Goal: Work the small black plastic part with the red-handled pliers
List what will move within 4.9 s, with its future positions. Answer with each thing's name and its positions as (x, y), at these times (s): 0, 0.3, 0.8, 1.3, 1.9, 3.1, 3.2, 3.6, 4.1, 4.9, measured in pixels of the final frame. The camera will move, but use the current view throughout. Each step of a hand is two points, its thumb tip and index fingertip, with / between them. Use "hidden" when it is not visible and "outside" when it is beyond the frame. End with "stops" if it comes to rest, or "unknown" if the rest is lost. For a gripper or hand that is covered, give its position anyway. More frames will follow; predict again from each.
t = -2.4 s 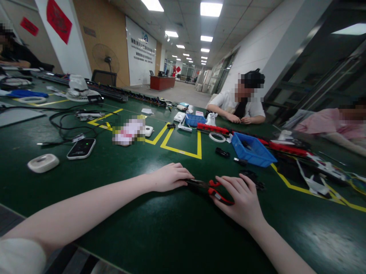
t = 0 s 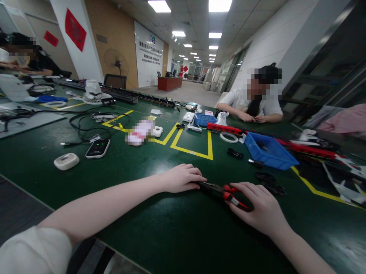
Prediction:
left hand: (199, 188)/(207, 181) (200, 188)/(207, 181) (200, 189)/(205, 179) (200, 189)/(204, 178) (198, 186)/(205, 179) (197, 187)/(201, 186) (197, 187)/(201, 185) (198, 188)/(201, 184) stops
right hand: (231, 199)/(230, 185) (233, 200)/(231, 184) (232, 200)/(231, 184) (234, 200)/(232, 185) (238, 196)/(236, 180) (231, 196)/(232, 181) (231, 196)/(231, 182) (232, 196)/(232, 183) (233, 195)/(232, 180) (231, 198)/(230, 183)

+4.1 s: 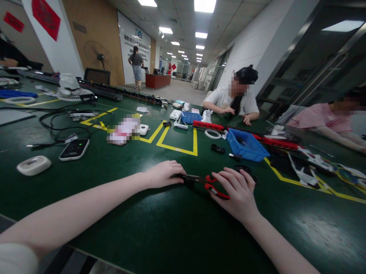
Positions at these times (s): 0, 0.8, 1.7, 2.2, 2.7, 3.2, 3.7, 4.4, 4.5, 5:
small black plastic part: (184, 178) (184, 179) (188, 182) (188, 183) (184, 180) (182, 176) (180, 178) (184, 184) (183, 184) (180, 184)
left hand: (183, 182)/(186, 178) (182, 184)/(188, 180) (182, 183)/(188, 182) (182, 183)/(187, 181) (182, 183)/(185, 180) (183, 184)/(181, 177) (183, 184)/(190, 176) (181, 186)/(188, 183) (182, 189)/(188, 183) (184, 195)/(184, 185)
right hand: (213, 186)/(212, 172) (212, 189)/(211, 175) (213, 190)/(213, 178) (210, 191)/(210, 180) (214, 188)/(214, 175) (213, 188)/(213, 174) (215, 187)/(215, 173) (217, 187)/(216, 172) (217, 186)/(216, 171) (215, 188)/(213, 173)

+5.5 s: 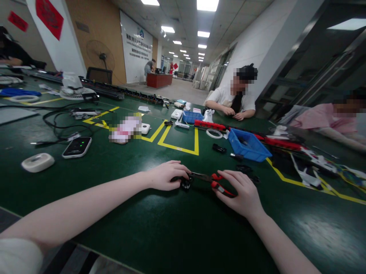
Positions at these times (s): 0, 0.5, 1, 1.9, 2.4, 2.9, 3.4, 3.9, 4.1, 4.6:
left hand: (180, 183)/(190, 182) (185, 191)/(189, 182) (185, 190)/(188, 182) (187, 191)/(190, 183) (187, 192)/(190, 181) (187, 193)/(195, 175) (185, 190)/(196, 181) (186, 191)/(195, 181) (186, 191)/(194, 181) (185, 195)/(190, 181)
right hand: (218, 187)/(216, 171) (217, 190)/(215, 175) (217, 192)/(216, 177) (218, 192)/(216, 178) (219, 192)/(217, 178) (219, 192)/(217, 178) (219, 193)/(217, 178) (220, 191)/(217, 176) (220, 190)/(218, 175) (217, 189)/(214, 175)

